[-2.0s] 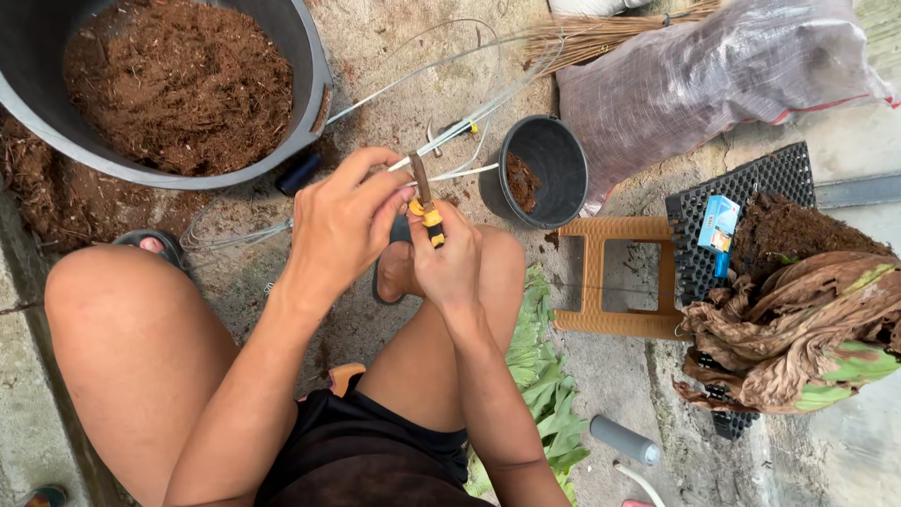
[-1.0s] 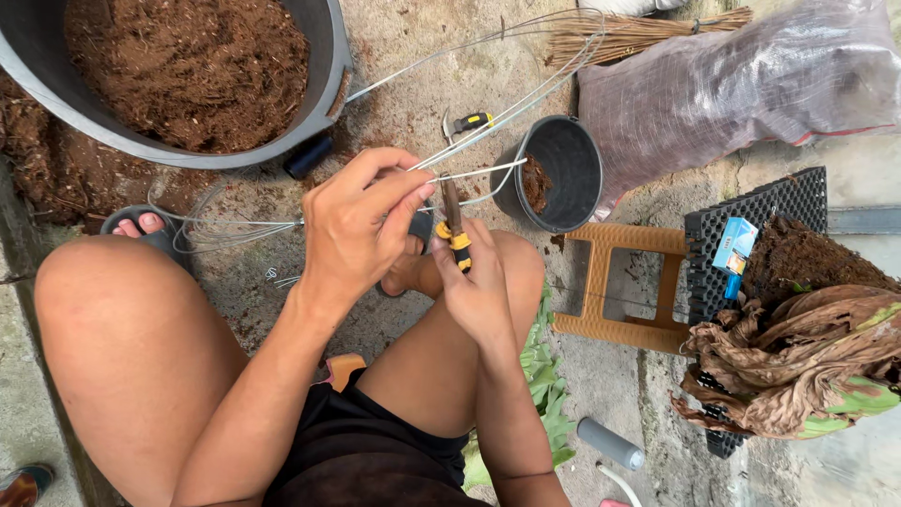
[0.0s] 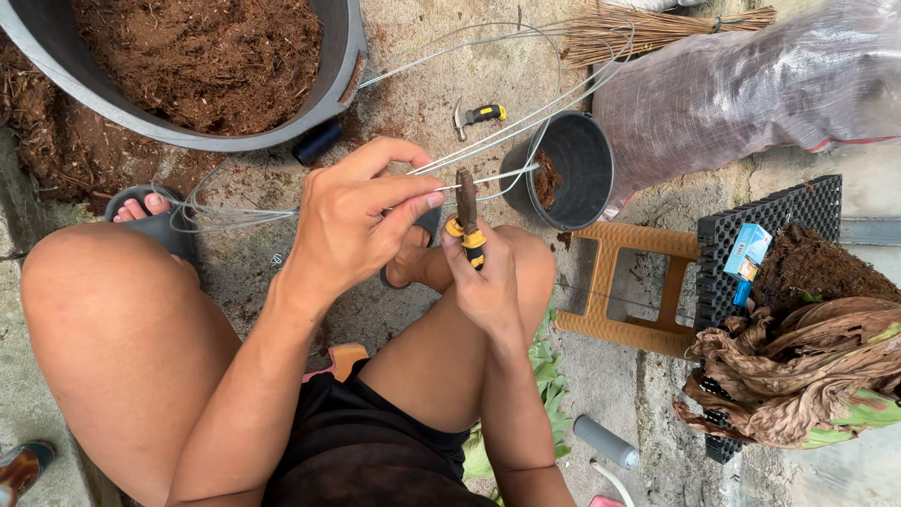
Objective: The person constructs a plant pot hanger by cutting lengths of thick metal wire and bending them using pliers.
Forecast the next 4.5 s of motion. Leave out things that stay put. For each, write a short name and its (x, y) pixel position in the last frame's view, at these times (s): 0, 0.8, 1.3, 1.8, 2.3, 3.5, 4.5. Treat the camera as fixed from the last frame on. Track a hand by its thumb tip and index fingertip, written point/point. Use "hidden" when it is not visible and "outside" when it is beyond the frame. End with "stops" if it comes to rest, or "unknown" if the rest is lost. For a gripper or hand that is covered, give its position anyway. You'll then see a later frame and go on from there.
yellow and black pliers: (467, 225) (468, 226) (479, 209) (477, 234) (503, 250) (335, 170) hidden
coil of thick metal wire: (443, 161) (443, 162) (436, 157) (450, 168) (374, 106) (369, 72) (373, 36)
left hand: (431, 198)/(434, 181) (424, 196)/(427, 183) (426, 184)/(429, 174) (436, 198)/(437, 188) (359, 140)/(358, 125) (356, 121)/(358, 94) (361, 99)/(372, 74)
right hand: (448, 236)/(450, 235) (444, 243)/(438, 241) (480, 243)/(504, 205) (466, 262)/(452, 264) (496, 263)/(471, 253) (327, 172)/(324, 177) (325, 184)/(317, 187)

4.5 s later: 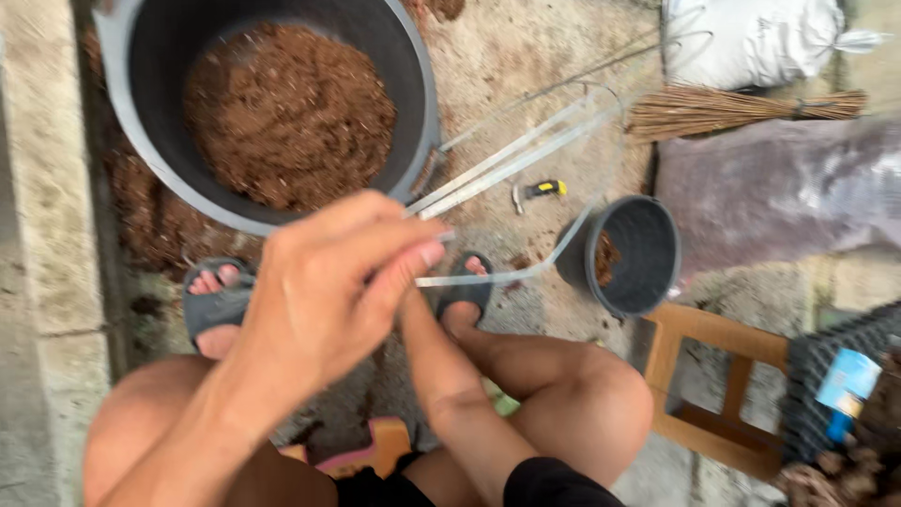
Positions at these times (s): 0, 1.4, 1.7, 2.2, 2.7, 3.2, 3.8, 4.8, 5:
yellow and black pliers: hidden (601, 251) (514, 278) (594, 245) (697, 238) (703, 232) (623, 245) (701, 240) (748, 270)
coil of thick metal wire: (450, 194) (500, 244) (491, 249) (514, 279) (489, 281) (495, 255) (491, 263) (489, 276) (503, 285)
left hand: (433, 254)/(445, 230) (477, 308)/(472, 288) (482, 309)/(479, 285) (486, 311)/(486, 248) (419, 313)/(415, 295) (433, 284)/(425, 277) (439, 289)/(429, 284) (416, 319)/(419, 282) (431, 311)/(424, 309)
right hand: (370, 247)/(362, 248) (539, 279)/(555, 258) (498, 298)/(508, 266) (550, 255)/(559, 242) (621, 239)/(647, 228) (621, 235)/(650, 224) (571, 244)/(592, 239) (626, 246)/(650, 236) (652, 264)/(683, 252)

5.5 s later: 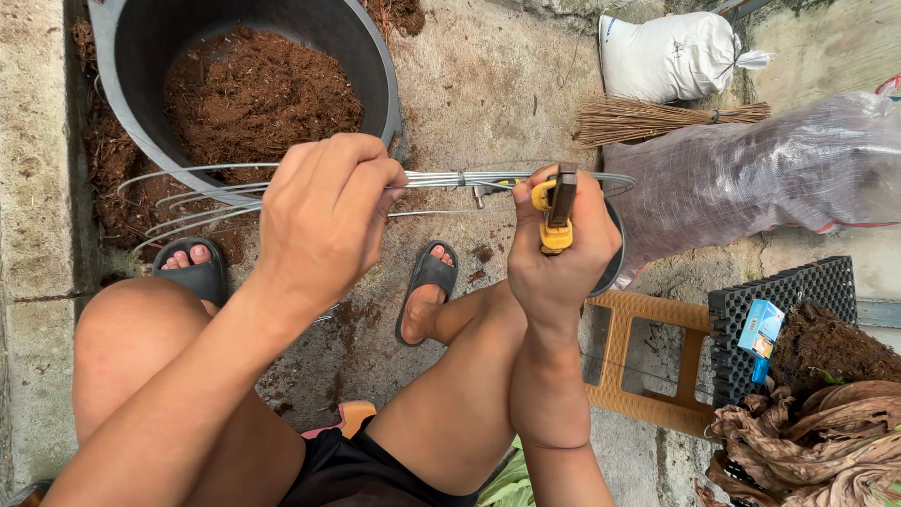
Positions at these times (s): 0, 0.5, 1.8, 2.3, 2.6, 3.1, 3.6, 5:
yellow and black pliers: (558, 208) (539, 233) (571, 170) (618, 140) (627, 141) (617, 144) (556, 159) (607, 176)
coil of thick metal wire: (443, 179) (447, 196) (435, 179) (441, 185) (428, 167) (459, 161) (477, 168) (456, 148)
left hand: (393, 189)/(394, 176) (419, 211)/(421, 194) (355, 132)/(360, 124) (173, 137)/(181, 107) (258, 163)/(239, 157) (408, 226)/(399, 214) (474, 242)/(448, 229) (429, 199)/(433, 194)
right hand: (520, 183)/(539, 186) (510, 197)/(522, 200) (532, 168)/(542, 160) (574, 147)/(581, 139) (588, 144)/(597, 133) (580, 148)/(591, 137) (539, 160)/(545, 152) (581, 171)/(583, 154)

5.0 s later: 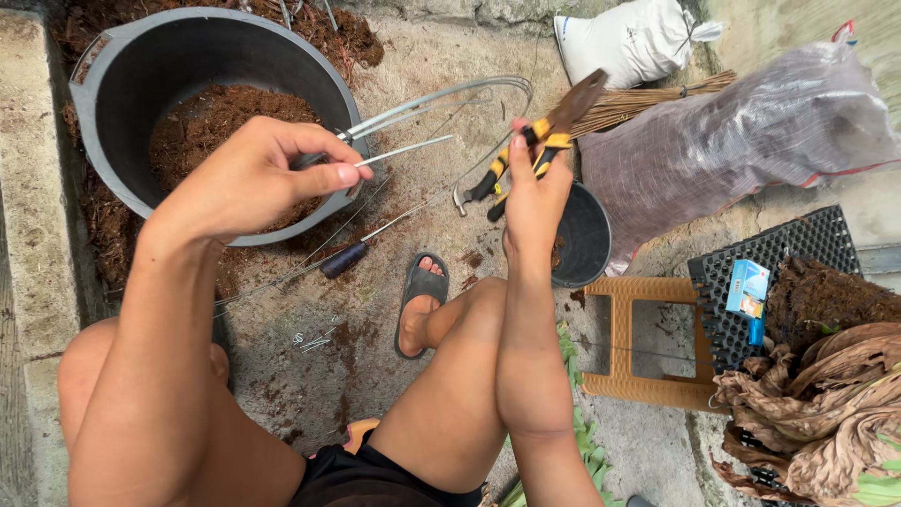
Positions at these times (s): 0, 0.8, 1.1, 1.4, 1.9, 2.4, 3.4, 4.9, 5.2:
yellow and black pliers: (542, 138) (384, 183) (372, 180) (363, 182) (353, 179) (355, 176) (358, 182) stops
coil of thick metal wire: (373, 127) (366, 120) (352, 118) (342, 118) (335, 124) (334, 129) (326, 135) (319, 144) (322, 146)
left hand: (355, 178)/(363, 174) (330, 160)/(349, 135) (328, 163)/(340, 139) (325, 161)/(329, 142) (328, 166)/(329, 152) (329, 169)/(331, 146) (326, 169)/(330, 153) (327, 173)/(329, 154) (324, 178)/(329, 155)
right hand: (516, 138)/(517, 122) (385, 209)/(390, 162) (377, 216)/(388, 158) (373, 222)/(383, 159) (366, 220)/(374, 162) (358, 207)/(372, 160) (354, 206)/(366, 173) (346, 208)/(362, 183) (344, 208)/(357, 193)

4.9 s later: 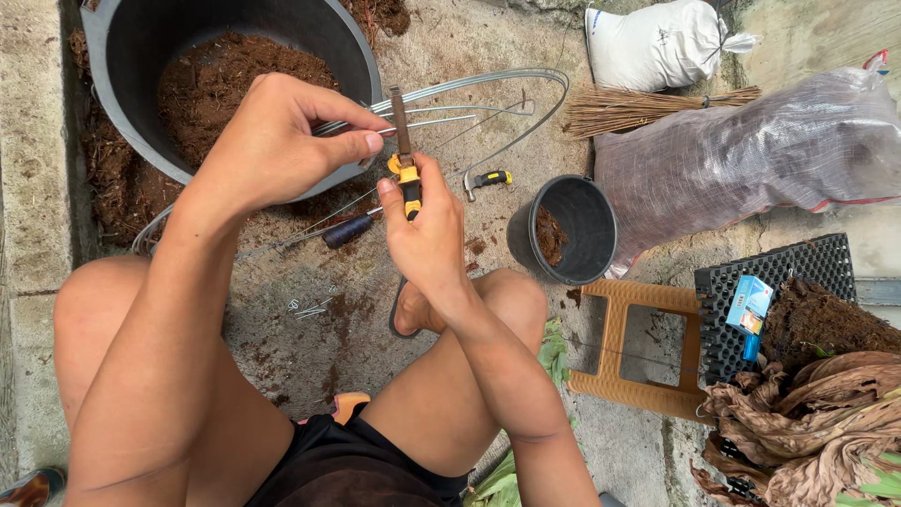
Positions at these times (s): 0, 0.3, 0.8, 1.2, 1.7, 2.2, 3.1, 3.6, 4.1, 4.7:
yellow and black pliers: (404, 159) (403, 162) (399, 166) (396, 167) (405, 167) (411, 169) (415, 165) (425, 157) (423, 161) (420, 155)
coil of thick metal wire: (373, 110) (376, 112) (373, 111) (367, 118) (354, 132) (344, 121) (371, 105) (340, 118) (343, 114) (361, 106)
left hand: (377, 142)/(380, 122) (374, 146)/(381, 123) (369, 149)/(373, 127) (368, 154)/(369, 131) (374, 172)/(372, 128) (367, 166)/(361, 113) (403, 188)/(371, 114) unknown
right hand: (386, 181)/(404, 157) (384, 180)/(397, 166) (380, 182)/(392, 178) (378, 186)/(388, 184) (380, 189)/(387, 189) (390, 190)/(398, 188) (397, 187)/(399, 178) stops

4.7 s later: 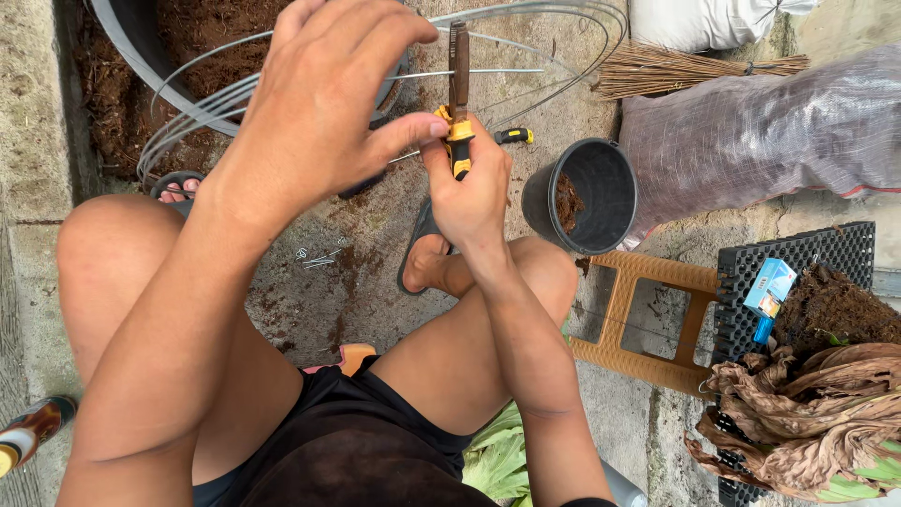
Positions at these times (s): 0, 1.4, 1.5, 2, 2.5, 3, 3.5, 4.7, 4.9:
yellow and black pliers: (458, 113) (435, 96) (430, 89) (401, 64) (400, 73) (412, 71) (407, 61) (399, 37) (395, 44)
coil of thick metal wire: (401, 49) (243, 63) (247, 47) (243, 23) (248, 34) (254, 33) (267, 18) outside outside
left hand: (429, 135)/(414, 46) (451, 159)/(441, 89) (452, 149)/(452, 90) (428, 100)/(428, 74) (423, 109)/(419, 81) (440, 124)/(429, 78) (430, 119)/(435, 91) (419, 100)/(427, 70) (421, 96)/(426, 68)
right hand: (429, 137)/(435, 135) (412, 123)/(418, 118) (409, 120)/(414, 116) (395, 114)/(399, 91) (379, 109)/(385, 114) (391, 100)/(394, 107) (399, 98)/(397, 103) (397, 81)/(391, 80) (393, 89)/(388, 81)

